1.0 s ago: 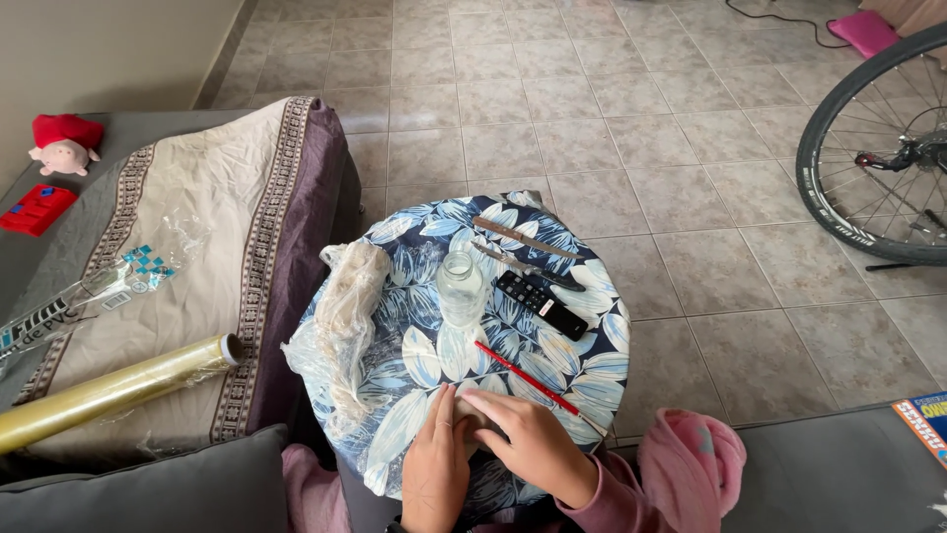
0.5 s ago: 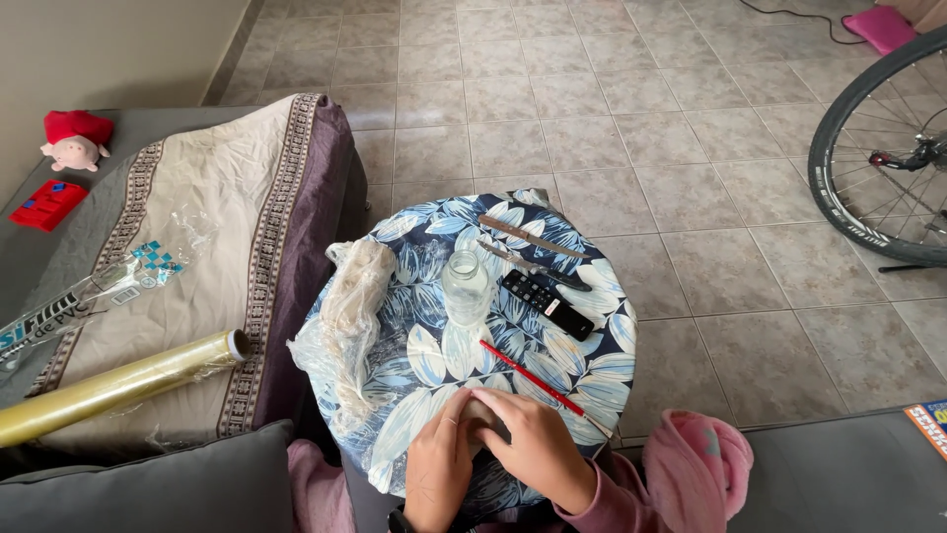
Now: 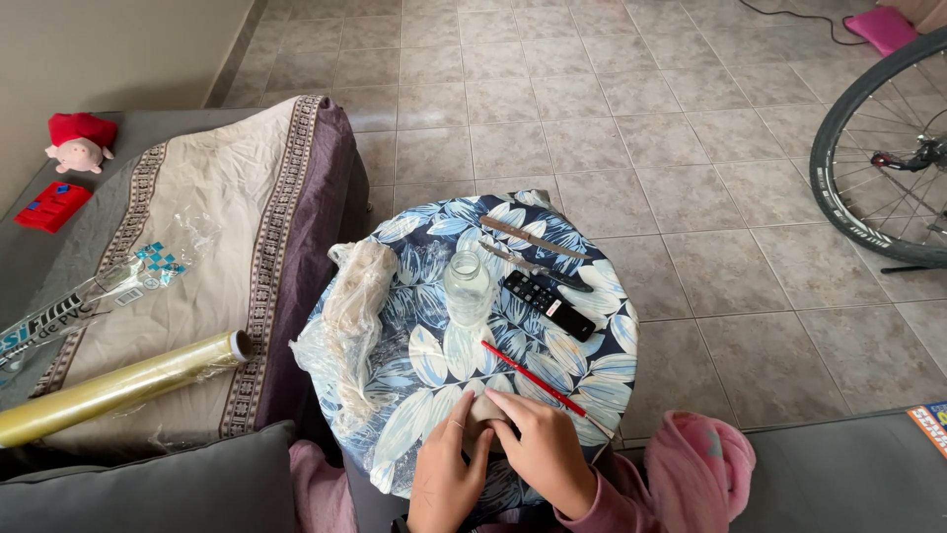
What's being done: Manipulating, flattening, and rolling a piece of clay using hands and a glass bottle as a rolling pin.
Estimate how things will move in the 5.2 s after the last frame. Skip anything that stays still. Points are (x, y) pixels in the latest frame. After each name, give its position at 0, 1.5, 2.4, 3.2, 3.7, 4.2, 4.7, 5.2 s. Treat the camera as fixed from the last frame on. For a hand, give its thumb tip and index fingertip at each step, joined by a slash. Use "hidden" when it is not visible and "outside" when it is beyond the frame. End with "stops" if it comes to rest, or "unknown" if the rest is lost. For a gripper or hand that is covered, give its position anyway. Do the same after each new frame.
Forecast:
left hand: (487, 436)/(468, 394) (479, 448)/(468, 401) (492, 465)/(474, 401) (477, 419)/(475, 382) (478, 421)/(473, 379) (494, 467)/(471, 373) (495, 439)/(476, 384) (452, 438)/(442, 361)
right hand: (497, 424)/(488, 389) (493, 431)/(489, 402) (506, 428)/(491, 399) (494, 408)/(491, 390) (498, 407)/(491, 382) (492, 400)/(482, 397) (490, 414)/(489, 355) (499, 418)/(486, 392)

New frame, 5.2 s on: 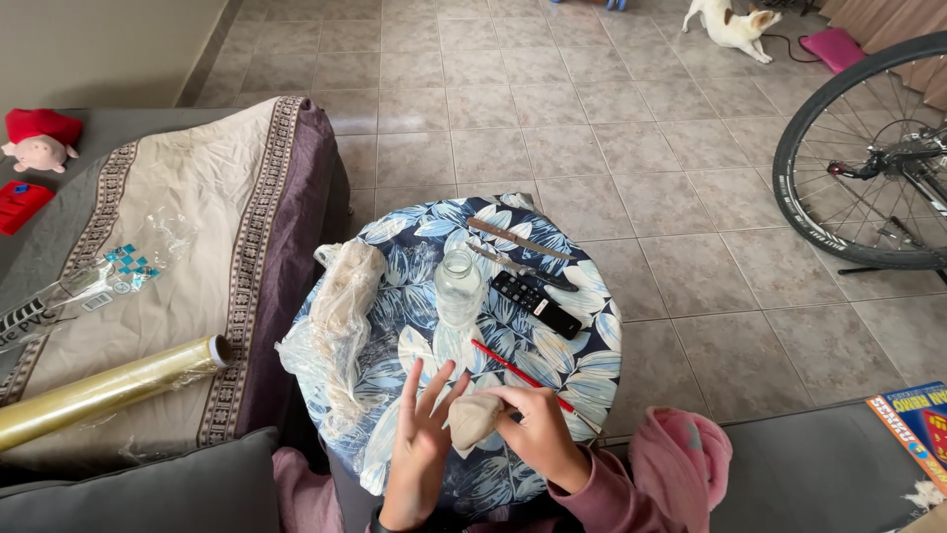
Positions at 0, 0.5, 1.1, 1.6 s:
beige lump of clay: (473, 420) (457, 442) (449, 443) (434, 437)
left hand: (440, 437)/(429, 361) (437, 406)/(463, 398) (431, 408)/(460, 397) (418, 417)/(408, 365)
right hand: (485, 418)/(473, 392) (480, 428)/(447, 393) (457, 425)/(446, 419) (441, 429)/(436, 393)

